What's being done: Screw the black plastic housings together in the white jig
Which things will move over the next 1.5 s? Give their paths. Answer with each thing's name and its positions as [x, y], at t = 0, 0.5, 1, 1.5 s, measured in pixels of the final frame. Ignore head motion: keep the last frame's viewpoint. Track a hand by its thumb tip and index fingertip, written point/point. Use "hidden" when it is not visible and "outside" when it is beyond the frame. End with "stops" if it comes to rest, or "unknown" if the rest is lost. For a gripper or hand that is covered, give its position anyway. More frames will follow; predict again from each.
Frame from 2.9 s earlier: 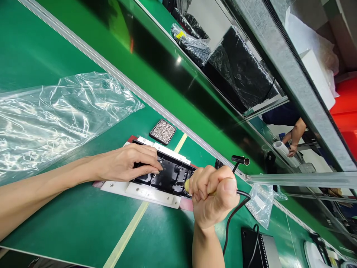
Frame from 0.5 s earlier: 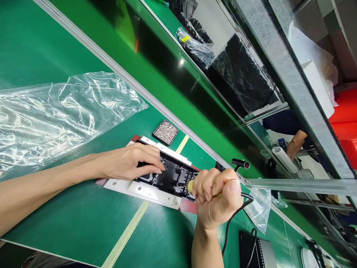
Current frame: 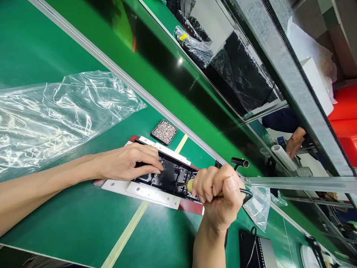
yellow corded electric screwdriver: [191, 185] [216, 185] [206, 175] [199, 172]
right hand: [224, 169]/[218, 196] [277, 172]/[254, 200] [267, 156]/[237, 184] [247, 150]/[225, 179]

